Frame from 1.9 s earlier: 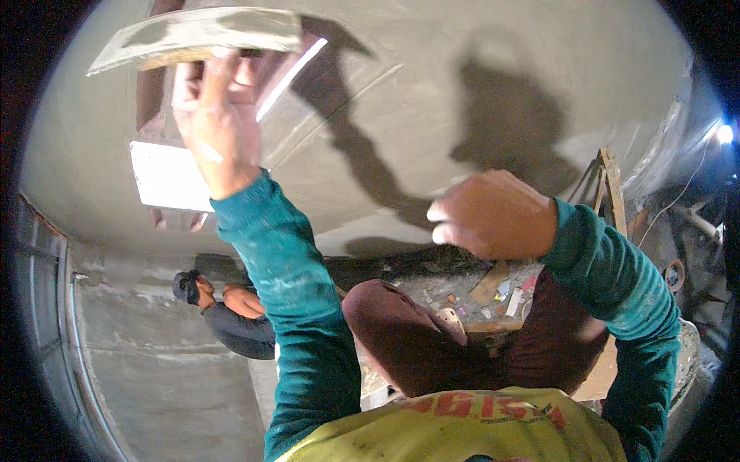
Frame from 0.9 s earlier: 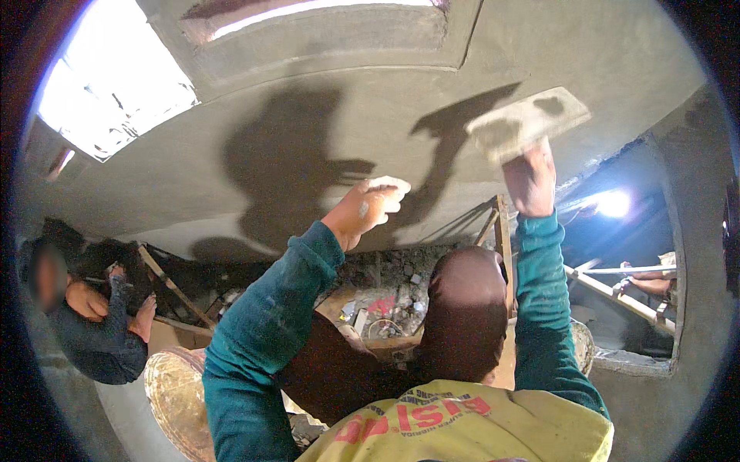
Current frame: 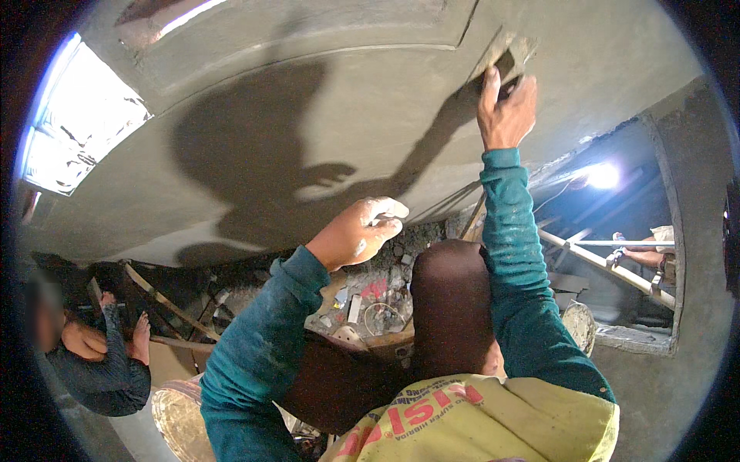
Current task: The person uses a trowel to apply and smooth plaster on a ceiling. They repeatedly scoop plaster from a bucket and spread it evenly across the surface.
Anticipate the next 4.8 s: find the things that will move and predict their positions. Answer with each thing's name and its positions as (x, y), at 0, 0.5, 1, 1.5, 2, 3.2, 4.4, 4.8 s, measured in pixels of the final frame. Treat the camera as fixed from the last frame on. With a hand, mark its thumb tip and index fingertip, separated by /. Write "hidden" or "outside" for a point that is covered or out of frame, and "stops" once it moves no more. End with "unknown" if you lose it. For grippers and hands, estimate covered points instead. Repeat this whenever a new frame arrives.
rectangular plastering trowel with wooden handle: (504, 60) (502, 11) (525, 52) (511, 107) (447, 63) (383, 67) (385, 72) (416, 67)
left hand: (401, 226)/(405, 218) (400, 228)/(408, 217) (402, 232)/(409, 221) (402, 230)/(409, 218) (398, 238)/(405, 226) (419, 257)/(423, 243) (419, 267)/(423, 252) (416, 260)/(414, 253)
right hand: (489, 69)/(510, 80) (493, 16)/(516, 33) (515, 58)/(532, 70) (505, 104)/(521, 108) (460, 94)/(454, 60) (405, 98)/(393, 71) (404, 75)/(398, 48) (437, 73)/(434, 45)

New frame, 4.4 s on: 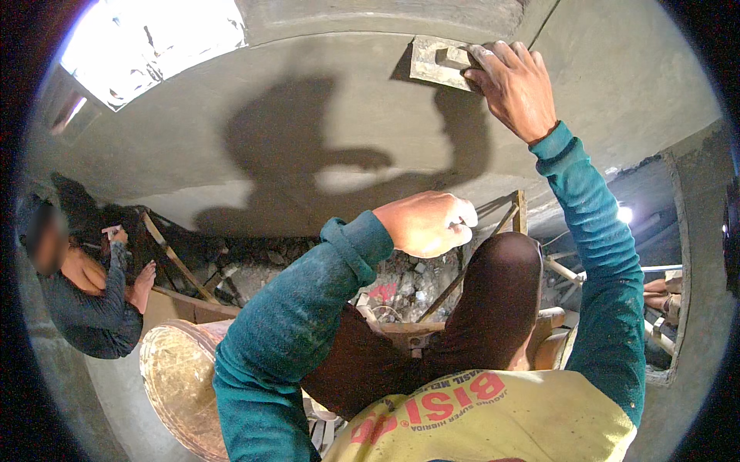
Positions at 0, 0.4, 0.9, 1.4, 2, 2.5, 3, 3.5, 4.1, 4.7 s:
rectangular plastering trowel with wooden handle: (460, 65) (484, 68) (440, 66) (384, 52) (487, 65) (337, 57) (307, 51) (353, 50) (568, 104) (562, 65)
left hand: (463, 238)/(466, 228) (462, 230)/(459, 227) (464, 231)/(461, 225) (468, 233)/(461, 227) (468, 234)/(465, 226) (467, 232)/(467, 224) (469, 230)/(466, 222) (464, 228)/(463, 219) (456, 231)/(458, 224) (450, 228)/(452, 219)
right hand: (475, 71)/(474, 48) (500, 76)/(501, 53) (462, 75)/(462, 47) (396, 54)/(396, 30) (502, 74)/(505, 47) (358, 56)/(358, 28) (319, 50)/(321, 29) (376, 48)/(380, 29) (575, 110)/(575, 100) (573, 72)/(566, 49)

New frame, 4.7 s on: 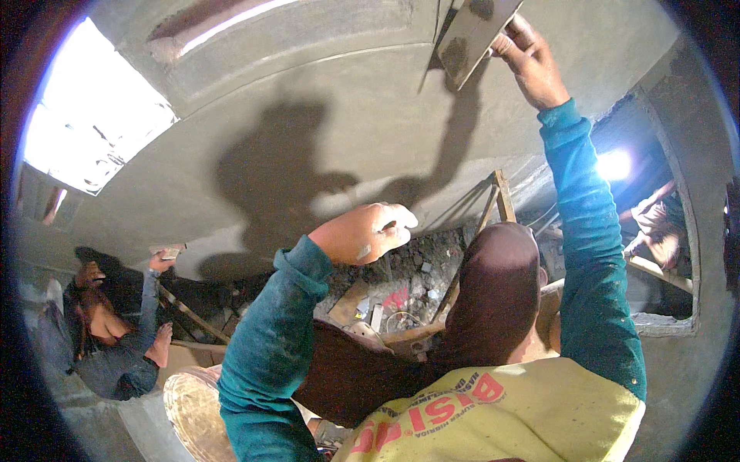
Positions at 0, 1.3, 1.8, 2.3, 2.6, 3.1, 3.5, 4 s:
rectangular plastering trowel with wooden handle: (480, 35) (462, 20) (477, 32) (422, 96) (387, 64) (393, 18) outside (398, 6)
left hand: (405, 238)/(409, 228) (405, 237)/(409, 227) (406, 237)/(411, 228) (424, 186)/(425, 163) (419, 146)/(386, 112) (411, 42)/(385, 11) (412, 7)/outside (404, 18)/outside
right hand: (492, 37)/(479, 15) outside (492, 24)/outside (423, 111)/(449, 106) (388, 96)/(428, 88) (456, 208)/(464, 202) (475, 233)/(480, 229) (477, 249)/(479, 238)

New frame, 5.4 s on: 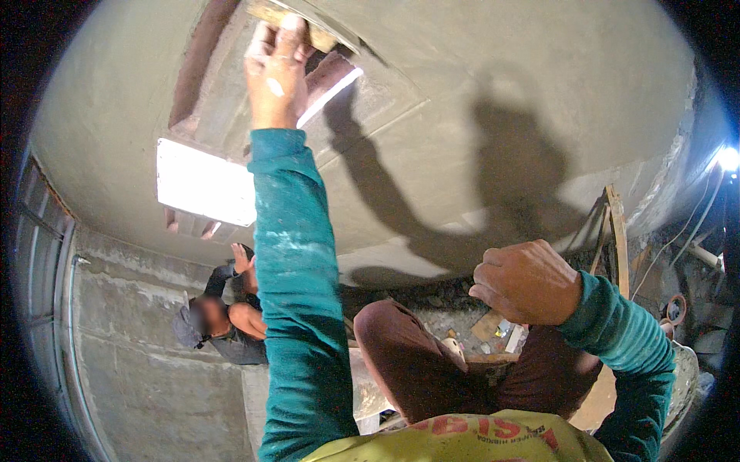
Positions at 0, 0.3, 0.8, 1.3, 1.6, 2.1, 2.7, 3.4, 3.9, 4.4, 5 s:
rectangular plastering trowel with wooden handle: (301, 23) (199, 13) (380, 84) (382, 80) (382, 74) (198, 23) (417, 146) (398, 136) stops
left hand: (292, 19)/(294, 14) (206, 15)/(212, 9) (383, 99)/(367, 74) (386, 97)/(373, 76) (386, 88)/(372, 67) (239, 44)/(227, 29) (410, 155)/(405, 129) (388, 144)/(385, 120) stops

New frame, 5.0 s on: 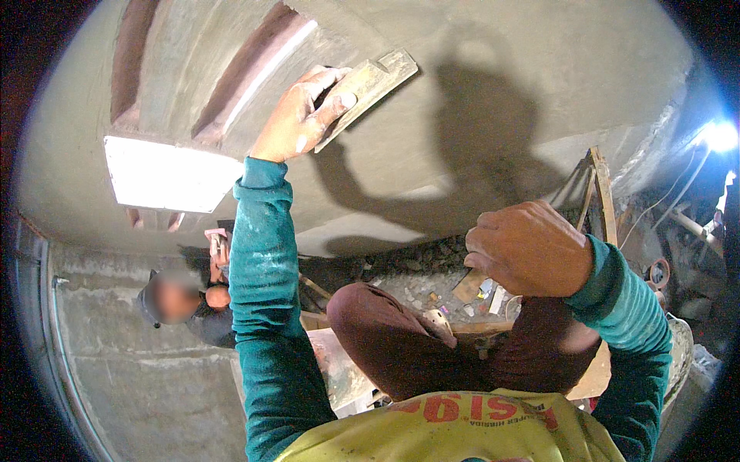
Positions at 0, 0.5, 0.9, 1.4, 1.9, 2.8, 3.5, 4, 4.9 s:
rectangular plastering trowel with wooden handle: (364, 95) (327, 44) (342, 39) (346, 37) (324, 20) (456, 121) outside (503, 37) (457, 70)
left hand: (354, 103)/(347, 75) (332, 66)/(309, 41) (346, 58)/(324, 34) (351, 53)/(332, 34) (325, 32)/(308, 22) (447, 145)/(451, 106) (441, 206)/(454, 206) (443, 214)/(453, 212) (441, 216)/(452, 214)
right hand: (475, 263)/(493, 253) (477, 263)/(495, 252) (477, 264)/(496, 252) (477, 266)/(495, 254) (479, 267)/(496, 254) (518, 122)/(464, 138) (423, 11)/outside (493, 51)/(524, 47) (481, 85)/(477, 64)

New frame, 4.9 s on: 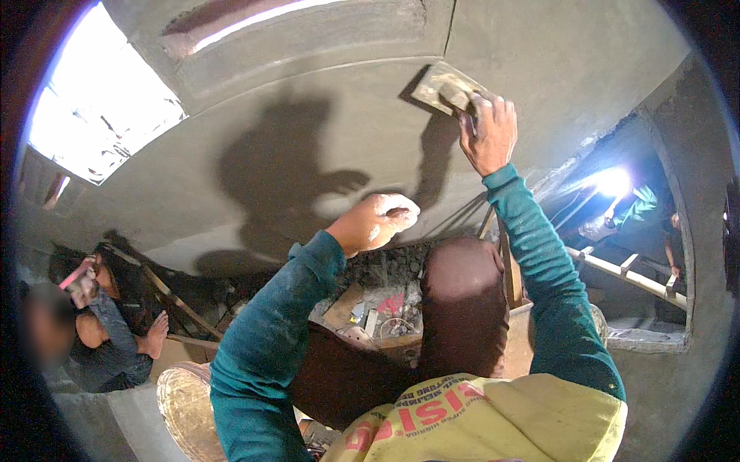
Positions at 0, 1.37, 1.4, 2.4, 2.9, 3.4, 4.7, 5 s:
rectangular plastering trowel with wooden handle: (454, 94) (392, 92) (393, 92) (490, 135) (484, 125) (394, 100) (381, 84) (365, 89)
left hand: (413, 220)/(417, 221) (400, 227)/(398, 227) (401, 228)/(399, 227) (421, 152)/(431, 154) (425, 183)/(427, 188) (402, 228)/(402, 229) (397, 231)/(393, 227) (396, 230)/(394, 226)
right hand: (468, 113)/(477, 96) (396, 102)/(385, 77) (398, 103)/(385, 76) (501, 150)/(482, 133) (485, 141)/(479, 120) (419, 122)/(401, 85) (401, 95)/(384, 69) (388, 100)/(367, 75)

